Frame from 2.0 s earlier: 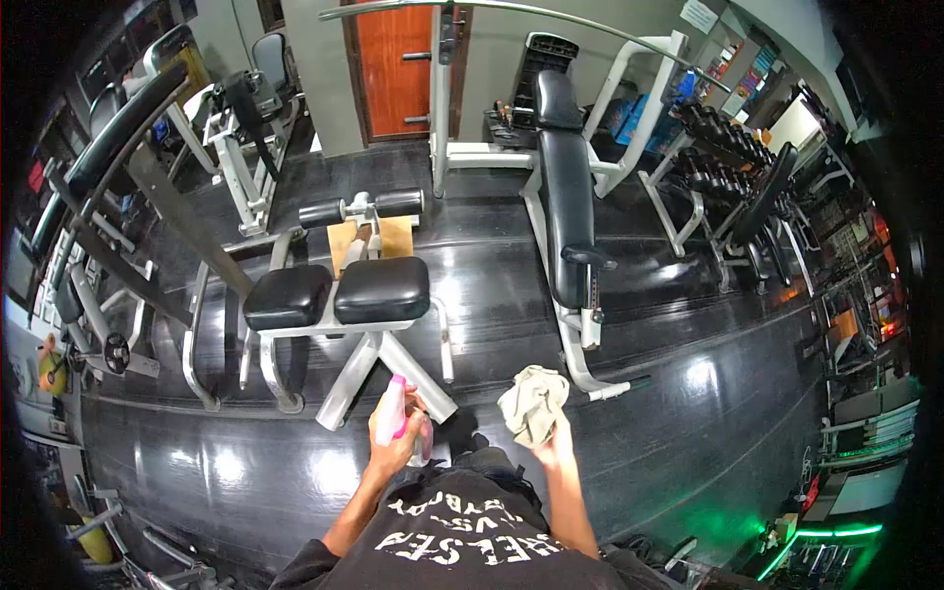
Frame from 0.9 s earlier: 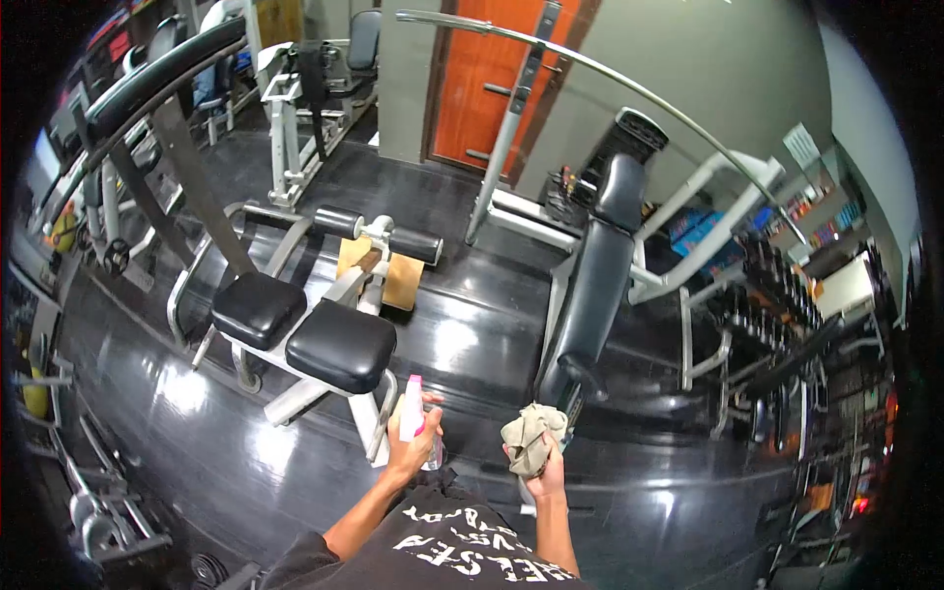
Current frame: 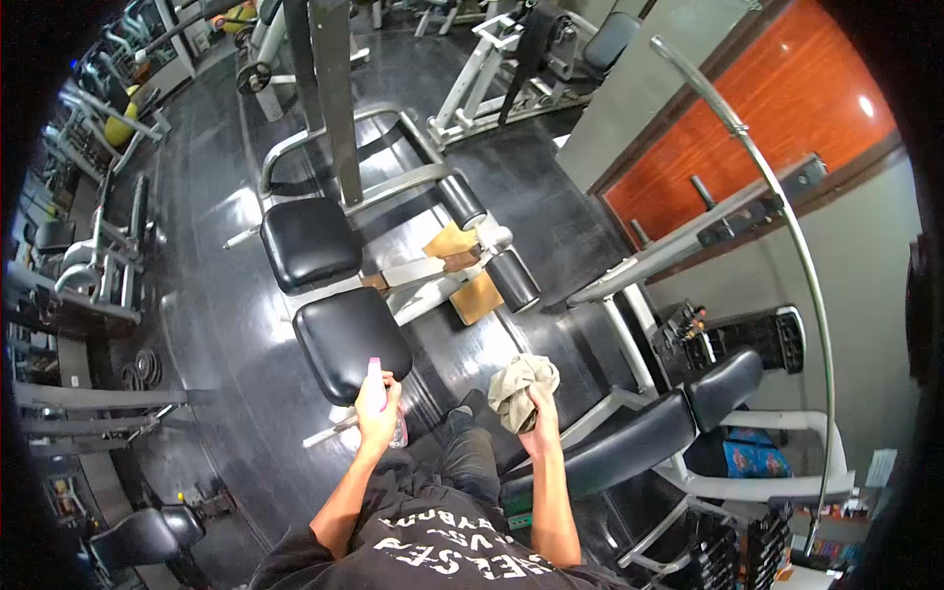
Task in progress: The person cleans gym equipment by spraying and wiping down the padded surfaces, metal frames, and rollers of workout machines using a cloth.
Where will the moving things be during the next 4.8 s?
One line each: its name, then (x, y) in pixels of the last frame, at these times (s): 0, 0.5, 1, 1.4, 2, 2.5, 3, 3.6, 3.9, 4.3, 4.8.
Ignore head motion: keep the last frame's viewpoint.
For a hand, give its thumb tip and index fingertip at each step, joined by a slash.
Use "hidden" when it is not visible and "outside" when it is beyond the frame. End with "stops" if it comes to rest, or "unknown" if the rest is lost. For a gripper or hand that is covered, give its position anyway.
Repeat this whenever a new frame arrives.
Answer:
clear spray bottle with pink nozzle: (385, 404) (428, 337) (421, 319) (423, 299) (357, 224) (348, 215) (349, 212) (340, 210) stops
beige cleaning cloth: (521, 391) (523, 308) (486, 301) (479, 294) (427, 261) (432, 253) (432, 251) (424, 255) (406, 269) (406, 265) (410, 262)
left hand: (397, 380)/(390, 370) (431, 311)/(422, 308) (423, 294)/(419, 295) (429, 276)/(426, 276) (359, 208)/(347, 192) (349, 204)/(345, 197) (349, 203)/(342, 195) (335, 200)/(328, 196) stops
right hand: (530, 383)/(524, 367) (527, 299)/(521, 292) (489, 293)/(485, 288) (488, 285)/(481, 282) (430, 255)/(428, 259) (431, 262)/(428, 252) (433, 260)/(429, 252) (423, 251)/(426, 248) (404, 269)/(406, 270) (404, 266)/(404, 266) (406, 259)/(409, 261)

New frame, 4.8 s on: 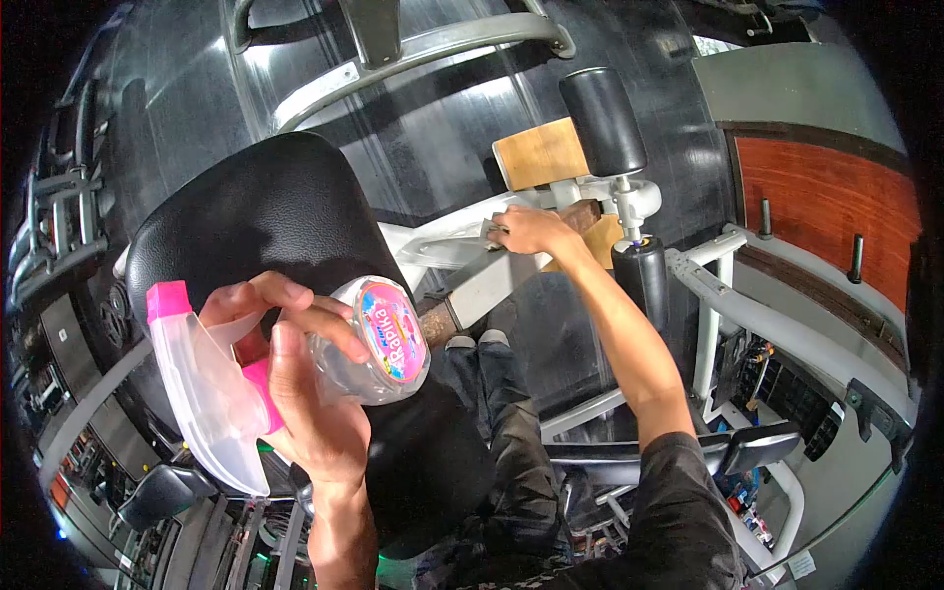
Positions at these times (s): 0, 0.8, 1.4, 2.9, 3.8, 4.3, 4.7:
clear spray bottle with pink nozzle: (313, 361) (310, 369) (342, 383) (448, 374) (481, 354) (508, 367) (476, 355)
beige cleaning cloth: (496, 232) (506, 241) (505, 236) (567, 235) (500, 286) (496, 277) (483, 288)
left hand: (270, 323)/(239, 268) (292, 326)/(260, 258) (305, 343)/(275, 271) (449, 334)/(414, 278) (486, 319)/(455, 271) (516, 331)/(499, 288) (474, 307)/(453, 267)
right hand: (489, 229)/(492, 223) (498, 241)/(498, 234) (505, 239)/(499, 227) (568, 240)/(569, 234) (511, 312)/(496, 296) (506, 291)/(499, 269) (483, 317)/(479, 290)

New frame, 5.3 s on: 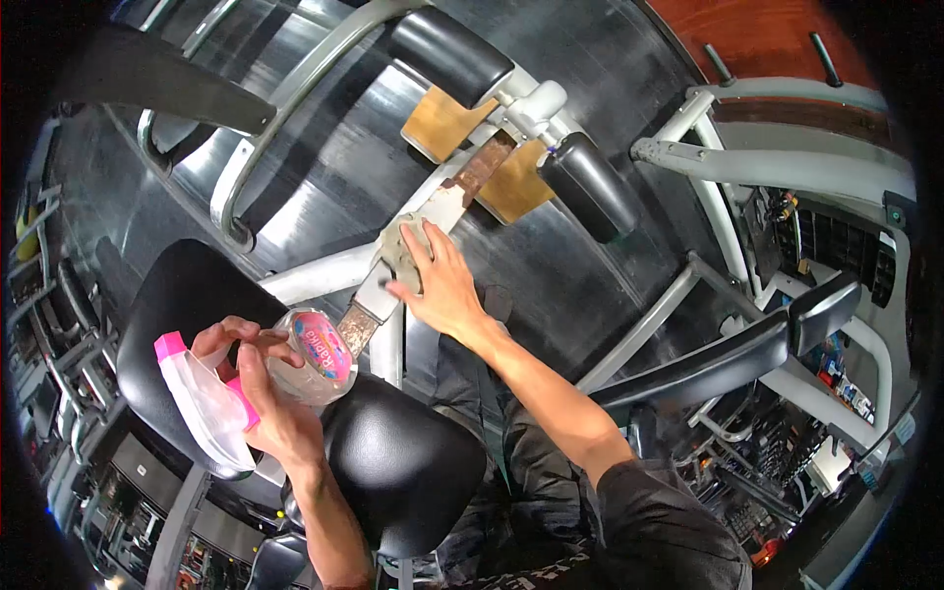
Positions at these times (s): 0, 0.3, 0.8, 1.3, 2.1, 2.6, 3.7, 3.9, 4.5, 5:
clear spray bottle with pink nozzle: (268, 378) (239, 389) (221, 416) (221, 427) (232, 416) (241, 400) (307, 376) (315, 370) (315, 349) (308, 355)
beige cleaning cloth: (401, 248) (416, 216) (363, 306) (386, 265) (430, 211) (381, 291) (383, 301) (440, 319) (423, 287) (468, 227)
left hand: (242, 340)/(224, 317) (212, 356)/(192, 327) (185, 394)/(160, 354) (190, 407)/(166, 368) (191, 397)/(172, 355) (213, 361)/(195, 333) (303, 339)/(273, 304) (290, 330)/(276, 298) (288, 308)/(280, 279) (275, 315)/(264, 284)
right hand: (393, 279)/(407, 224) (420, 236)/(407, 201) (397, 316)/(357, 303) (409, 283)/(381, 258) (443, 227)/(424, 200) (417, 296)/(375, 294) (407, 325)/(381, 299) (445, 312)/(446, 291) (426, 281)/(431, 271) (466, 219)/(472, 213)

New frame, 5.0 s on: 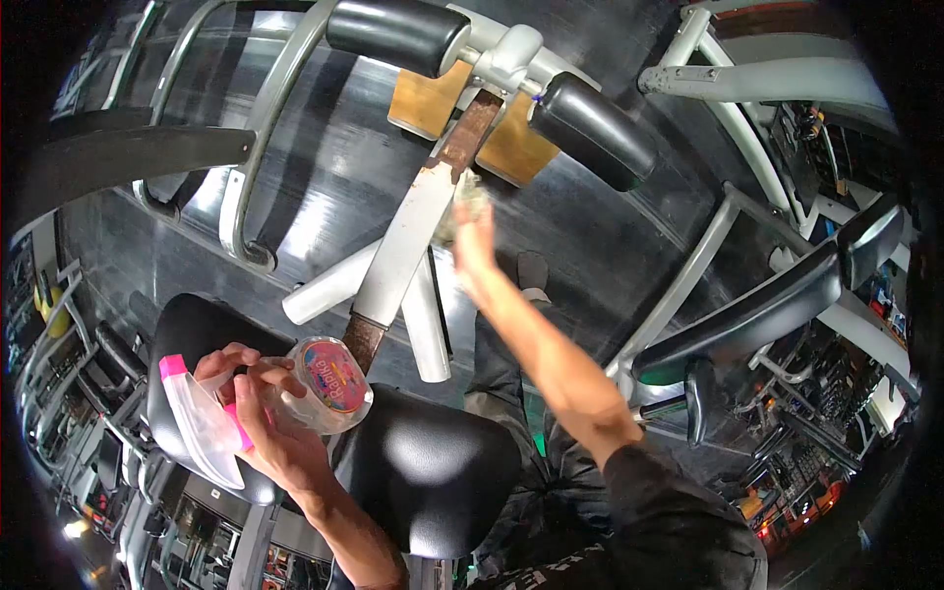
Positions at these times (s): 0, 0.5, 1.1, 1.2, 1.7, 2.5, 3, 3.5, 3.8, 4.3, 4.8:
clear spray bottle with pink nozzle: (277, 401) (282, 404) (295, 399) (301, 391) (349, 375) (355, 354) (349, 362) (265, 412) (242, 426) (299, 395) (499, 403)
beige cleaning cloth: (466, 204) (420, 328) (401, 366) (416, 370) (444, 223) (422, 255) (429, 263) (373, 238) (362, 328) (426, 317) (610, 308)
left hand: (234, 372)/(223, 340) (235, 375)/(220, 343) (240, 388)/(222, 354) (252, 379)/(234, 347) (303, 384)/(285, 357) (327, 335)/(304, 310) (333, 325)/(308, 301) (215, 377)/(197, 351) (187, 397)/(173, 370) (293, 354)/(268, 303) (563, 371)/(534, 355)
right hand: (461, 197)/(468, 188) (428, 306)/(416, 299) (406, 360)/(408, 333) (419, 366)/(411, 352) (439, 233)/(455, 213) (418, 244)/(416, 235) (429, 246)/(419, 241) (378, 245)/(369, 235) (389, 322)/(351, 310) (431, 310)/(421, 286) (638, 295)/(626, 272)

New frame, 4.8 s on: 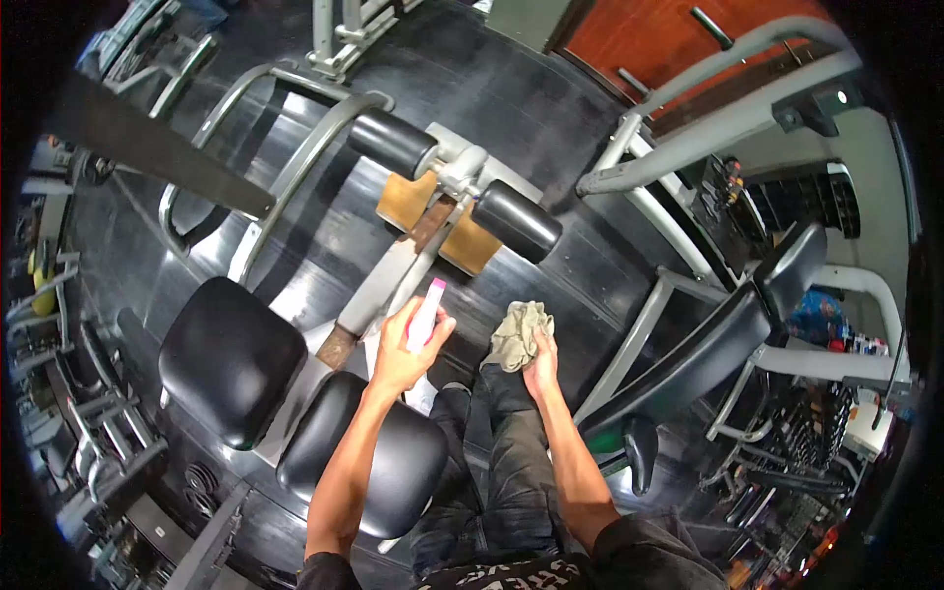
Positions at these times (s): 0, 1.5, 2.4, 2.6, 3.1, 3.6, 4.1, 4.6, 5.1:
clear spray bottle with pink nozzle: (420, 342) (472, 274) (463, 278) stops
beige cleaning cloth: (518, 335) (506, 201) (504, 198) (554, 242) (495, 186) (557, 177) (550, 218) (550, 226) (496, 193)
left hand: (457, 322)/(442, 315) (493, 269)/(491, 263) (486, 272)/(483, 266) (482, 271)/(480, 264) (480, 273)/(478, 266) stops
right hand: (537, 323)/(529, 309) (512, 219)/(494, 195) (510, 216)/(498, 194) (561, 261)/(553, 239) (499, 204)/(484, 183) (560, 186)/(565, 168) (557, 235)/(554, 216) (544, 245)/(552, 226) (480, 203)/(477, 182)

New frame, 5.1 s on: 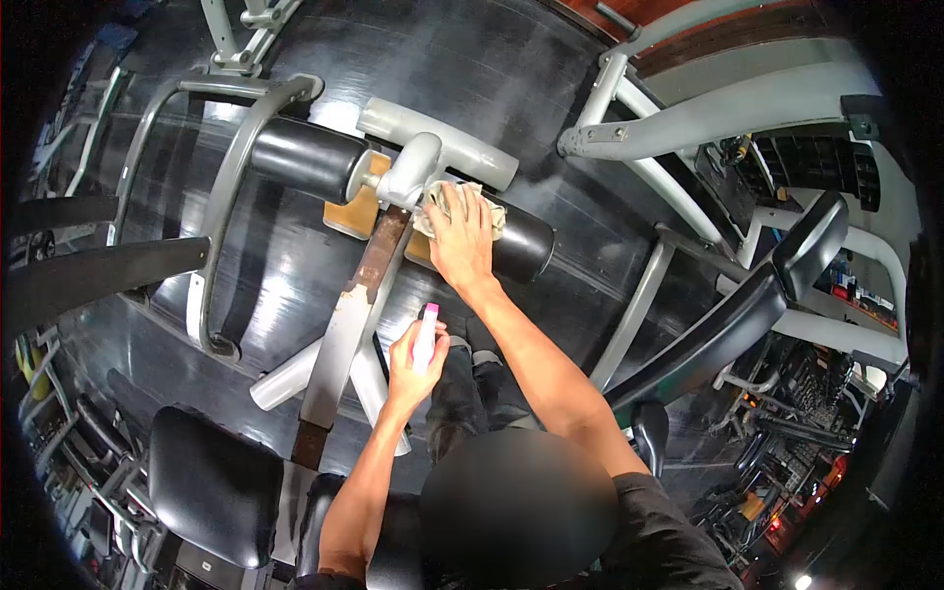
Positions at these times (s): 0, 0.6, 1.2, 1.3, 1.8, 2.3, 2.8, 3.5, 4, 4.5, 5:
beige cleaning cloth: (459, 211) (572, 273) (506, 241) (531, 254) (452, 184) (532, 233) (552, 221) (450, 222) (556, 274) (461, 211) (568, 291)
right hand: (439, 228)/(429, 202) (576, 268)/(579, 254) (511, 264)/(486, 238) (547, 279)/(526, 247) (463, 203)/(447, 171) (552, 262)/(534, 227) (547, 238)/(555, 212) (433, 239)/(416, 225) (571, 297)/(558, 269) (448, 231)/(432, 202) (576, 308)/(575, 281)

